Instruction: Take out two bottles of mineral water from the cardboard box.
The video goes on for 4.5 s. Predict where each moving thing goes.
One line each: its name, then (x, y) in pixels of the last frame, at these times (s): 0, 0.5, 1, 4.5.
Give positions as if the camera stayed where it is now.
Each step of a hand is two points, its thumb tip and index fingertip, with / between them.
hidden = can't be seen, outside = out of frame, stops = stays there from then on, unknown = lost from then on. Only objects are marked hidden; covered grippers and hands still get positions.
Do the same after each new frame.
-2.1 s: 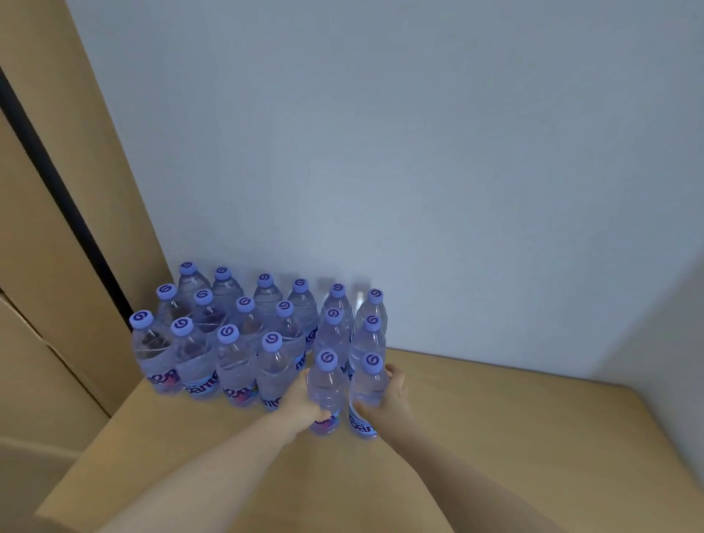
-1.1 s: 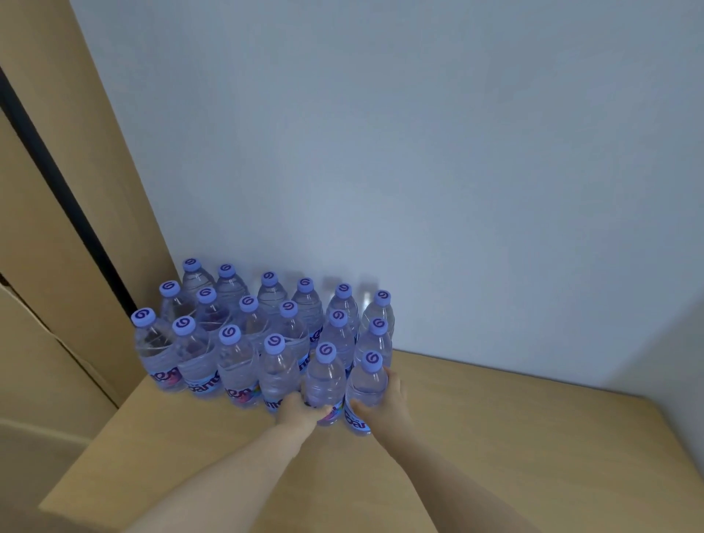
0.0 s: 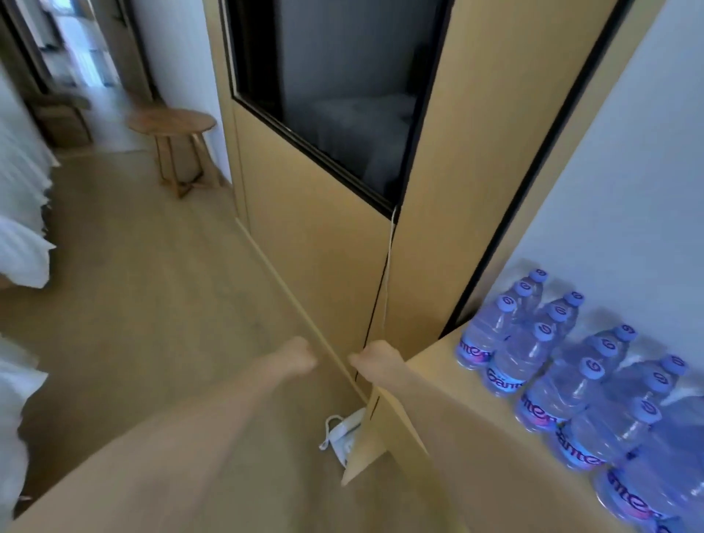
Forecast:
left hand: (312, 361)/(312, 372) (141, 310)/(144, 320) (84, 238)/(90, 248) (52, 61)/(52, 65)
right hand: (352, 359)/(362, 370) (201, 299)/(220, 303) (132, 226)/(154, 224) (73, 58)/(77, 60)

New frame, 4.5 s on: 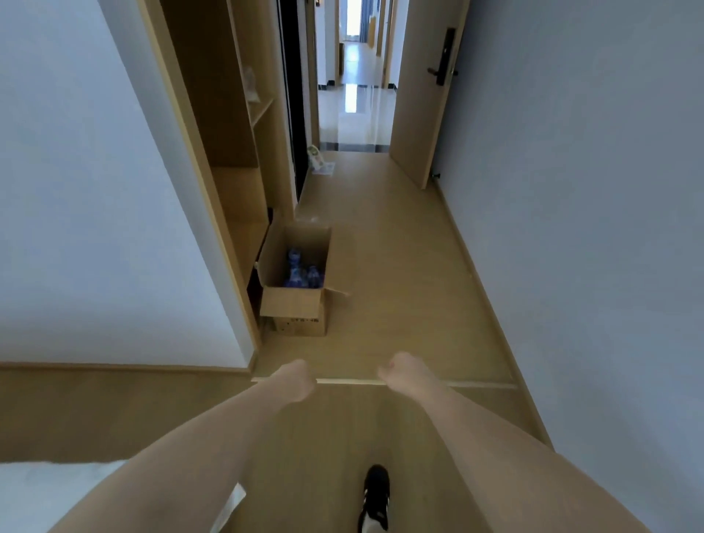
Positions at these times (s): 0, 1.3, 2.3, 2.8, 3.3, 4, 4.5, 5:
clear water bottle with blue cap: hidden hidden (295, 252) (301, 299) (302, 307) (299, 280) (299, 272) (301, 291)
left hand: (307, 377)/(303, 375) (289, 186)/(288, 181) (285, 251)/(289, 256) (300, 298)/(302, 304) (303, 304)/(306, 308) (296, 275)/(300, 283) (298, 265)/(297, 272) (298, 284)/(298, 291)
right hand: (378, 369)/(388, 382) (319, 177)/(324, 177) (302, 250)/(301, 252) (303, 302)/(300, 303) (304, 309)/(306, 314) (299, 271)/(303, 278) (305, 271)/(300, 273) (304, 277)/(287, 277)

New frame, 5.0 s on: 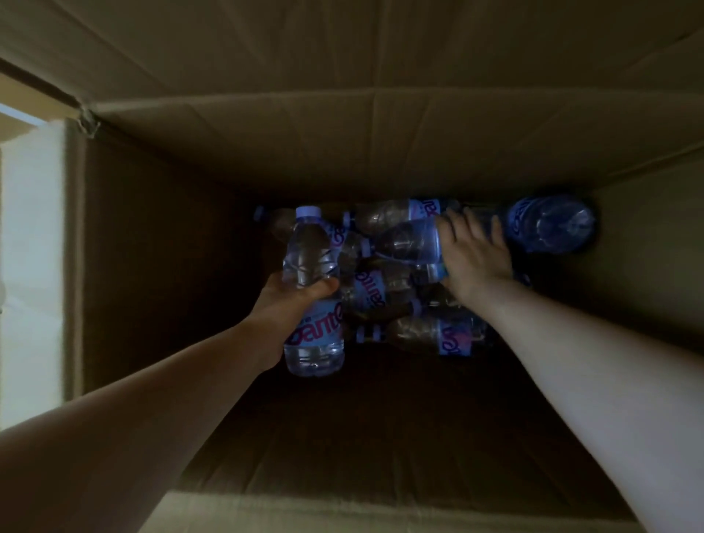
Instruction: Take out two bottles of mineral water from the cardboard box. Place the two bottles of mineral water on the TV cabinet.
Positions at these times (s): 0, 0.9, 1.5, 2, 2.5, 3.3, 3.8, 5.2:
clear water bottle with blue cap: (312, 292) (326, 304) (299, 310) (246, 346) hidden hidden hidden hidden
clear water bottle with blue cap: (436, 242) (424, 278) (410, 265) (407, 311) hidden hidden hidden hidden
left hand: (339, 280)/(326, 274) (355, 291)/(337, 281) (325, 297)/(317, 291) (296, 343)/(276, 317) unknown
right hand: (446, 275)/(442, 210) (425, 292)/(444, 258) (406, 295)/(427, 255) (366, 310)/(393, 298) unknown

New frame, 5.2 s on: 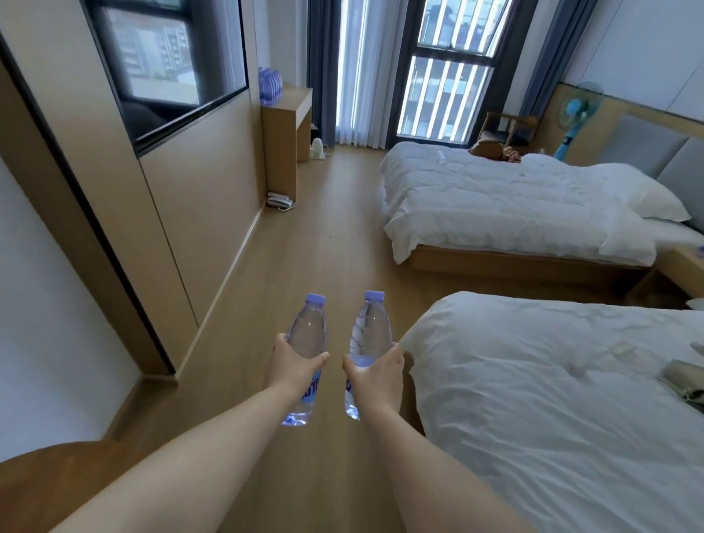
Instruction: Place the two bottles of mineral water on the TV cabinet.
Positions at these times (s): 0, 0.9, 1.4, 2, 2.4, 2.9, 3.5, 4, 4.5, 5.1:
clear water bottle with blue cap: (305, 359) (318, 193) (321, 161) (333, 127) (333, 110) (337, 104) (329, 94) (312, 87) (299, 80) (285, 80)
clear water bottle with blue cap: (368, 354) (352, 191) (346, 157) (355, 124) (353, 111) (353, 104) (343, 94) (322, 86) (304, 84) (289, 79)
left hand: (329, 353)/(299, 340) (329, 189)/(313, 188) (331, 157)/(318, 157) (341, 124)/(331, 124) (339, 108)/(329, 108) (343, 102)/(335, 103) (334, 91)/(327, 94) (316, 84)/(310, 86) (301, 81)/(298, 79) (288, 81)/(281, 79)
right hand: (344, 354)/(385, 343) (342, 190)/(358, 189) (337, 155)/(350, 157) (349, 122)/(358, 124) (348, 110)/(356, 112) (348, 103)/(355, 105) (340, 93)/(344, 93) (319, 83)/(321, 86) (304, 84)/(301, 83) (291, 80)/(287, 78)

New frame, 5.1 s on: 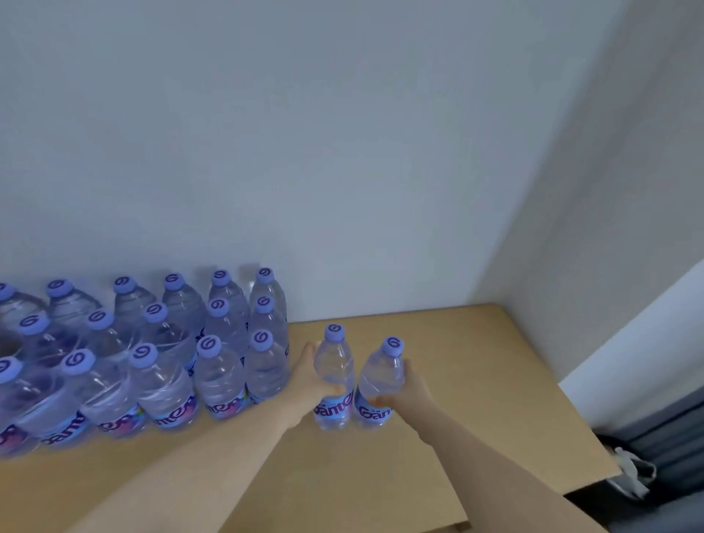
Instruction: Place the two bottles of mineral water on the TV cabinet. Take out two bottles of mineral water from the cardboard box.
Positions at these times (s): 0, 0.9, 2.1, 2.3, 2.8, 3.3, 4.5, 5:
clear water bottle with blue cap: (333, 377) (313, 304) (312, 304) (312, 304) (312, 304) hidden hidden hidden
clear water bottle with blue cap: (380, 384) (347, 306) (346, 301) (346, 301) (346, 301) hidden hidden hidden
left hand: (346, 389)/(330, 355) (319, 315)/(312, 306) (315, 360)/(319, 352) (308, 401)/(308, 393) outside unknown
right hand: (370, 396)/(377, 368) (343, 318)/(349, 306) (341, 362)/(354, 362) (321, 396)/(332, 396) outside outside unknown

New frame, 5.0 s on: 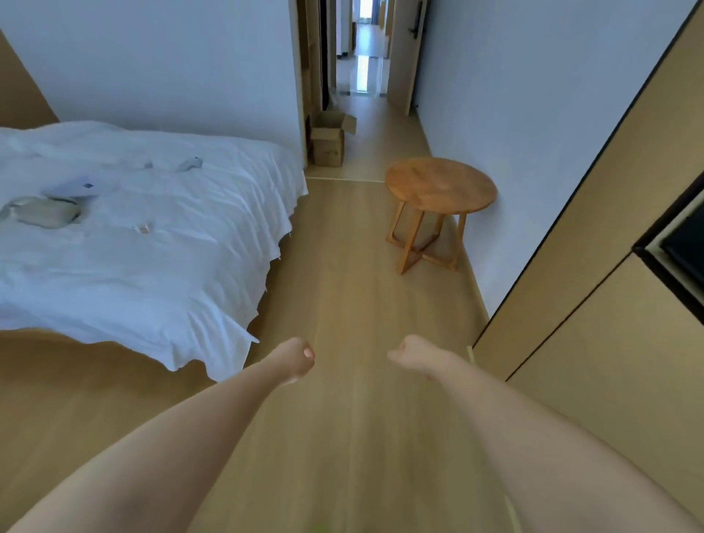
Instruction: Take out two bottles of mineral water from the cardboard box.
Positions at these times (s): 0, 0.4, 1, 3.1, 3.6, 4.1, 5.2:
left hand: (306, 352)/(310, 359) (319, 249)/(319, 255) (335, 170)/(334, 176) unknown
right hand: (387, 352)/(402, 351) (374, 242)/(383, 249) (368, 168)/(373, 175) unknown

